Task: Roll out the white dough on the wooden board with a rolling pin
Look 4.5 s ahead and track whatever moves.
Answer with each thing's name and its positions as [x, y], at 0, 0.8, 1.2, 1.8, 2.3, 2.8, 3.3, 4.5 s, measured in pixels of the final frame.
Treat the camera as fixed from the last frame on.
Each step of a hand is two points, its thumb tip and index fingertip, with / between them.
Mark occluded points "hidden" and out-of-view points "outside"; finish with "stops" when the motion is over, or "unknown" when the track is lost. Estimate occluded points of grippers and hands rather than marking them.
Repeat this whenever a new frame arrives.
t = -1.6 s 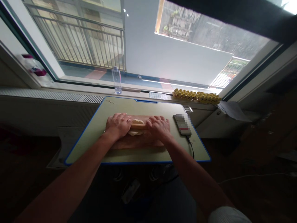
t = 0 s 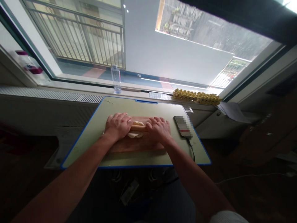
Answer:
wooden rolling pin: [138, 128] [138, 131] [138, 134] [137, 137] [137, 133] [137, 131] [137, 129] [137, 125]
left hand: [131, 120]/[131, 118] [129, 126]/[130, 122] [128, 130]/[129, 122] [127, 134]/[128, 125] [128, 129]/[129, 123] [129, 125]/[131, 122] [130, 122]/[131, 118] [132, 116]/[132, 113]
right hand: [148, 123]/[149, 120] [147, 127]/[149, 127] [147, 131]/[149, 127] [147, 135]/[150, 128] [145, 129]/[148, 129] [146, 126]/[147, 124] [146, 122]/[148, 120] [147, 118]/[149, 115]

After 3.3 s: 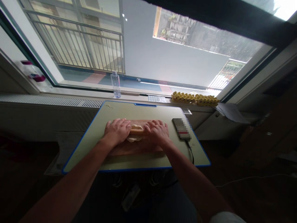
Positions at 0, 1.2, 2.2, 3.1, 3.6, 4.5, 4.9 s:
left hand: [129, 125]/[130, 122] [132, 119]/[132, 117] [132, 117]/[132, 114] [132, 115]/[132, 114] [132, 116]/[132, 114] [131, 119]/[132, 117] [131, 119]/[131, 117]
right hand: [145, 126]/[147, 123] [146, 121]/[148, 118] [146, 118]/[149, 116] [147, 117]/[150, 116] [147, 118]/[150, 117] [146, 121]/[149, 118] [146, 122]/[148, 118]

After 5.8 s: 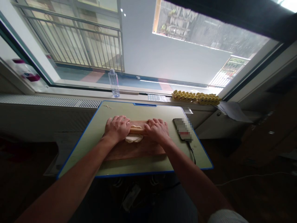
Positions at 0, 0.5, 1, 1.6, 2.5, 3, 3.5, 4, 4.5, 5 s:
wooden rolling pin: [136, 131] [136, 132] [136, 133] [136, 135] [136, 142] [137, 143] [134, 142] [133, 139] [133, 138] [133, 136]
left hand: [129, 122]/[129, 121] [128, 124]/[129, 122] [127, 126]/[128, 123] [127, 129]/[129, 125] [125, 141]/[127, 130] [125, 145]/[127, 134] [125, 136]/[127, 127] [129, 127]/[128, 122] [132, 126]/[130, 122] [131, 123]/[129, 121]
right hand: [145, 124]/[148, 121] [146, 126]/[148, 124] [146, 127]/[148, 127] [145, 130]/[148, 130] [146, 140]/[150, 132] [146, 144]/[150, 134] [144, 135]/[147, 128] [141, 129]/[145, 124] [140, 127]/[143, 123] [140, 124]/[144, 121]

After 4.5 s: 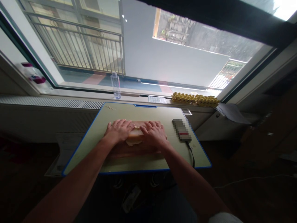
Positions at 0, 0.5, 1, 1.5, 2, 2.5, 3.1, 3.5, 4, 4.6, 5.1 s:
left hand: [133, 126]/[131, 123] [133, 123]/[130, 122] [131, 119]/[129, 122] [132, 122]/[130, 123] [131, 124]/[131, 125] [132, 123]/[131, 123] [131, 123]/[130, 123] [131, 120]/[130, 123] [131, 116]/[129, 120] [131, 117]/[129, 121] [131, 119]/[129, 123]

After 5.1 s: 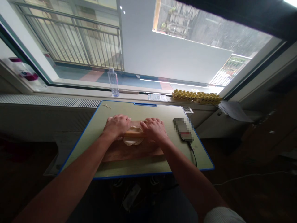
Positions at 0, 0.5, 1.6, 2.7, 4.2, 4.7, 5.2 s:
left hand: [130, 119]/[128, 122] [129, 123]/[128, 124] [129, 121]/[129, 121] [129, 118]/[127, 121] [130, 113]/[127, 116] [131, 111]/[128, 114] [130, 110]/[128, 114]
right hand: [141, 122]/[145, 122] [142, 126]/[145, 123] [141, 125]/[144, 122] [142, 121]/[145, 121] [143, 115]/[147, 116] [143, 113]/[147, 114] [144, 112]/[147, 113]

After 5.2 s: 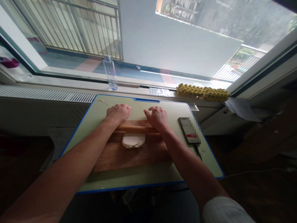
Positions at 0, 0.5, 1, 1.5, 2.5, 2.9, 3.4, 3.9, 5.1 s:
wooden rolling pin: [136, 129] [136, 130] [136, 132] [136, 135] [135, 137] [135, 137] [135, 138] [134, 140] [133, 141]
left hand: [130, 107]/[128, 111] [130, 107]/[128, 110] [130, 111]/[127, 113] [129, 113]/[127, 116] [129, 119]/[127, 121] [129, 120]/[127, 121] [128, 122]/[127, 122] [127, 124]/[127, 124] [127, 125]/[127, 124]
right hand: [145, 110]/[148, 111] [145, 110]/[148, 111] [146, 114]/[149, 114] [147, 116]/[149, 118] [146, 121]/[149, 121] [146, 123]/[149, 121] [146, 126]/[146, 125] stops

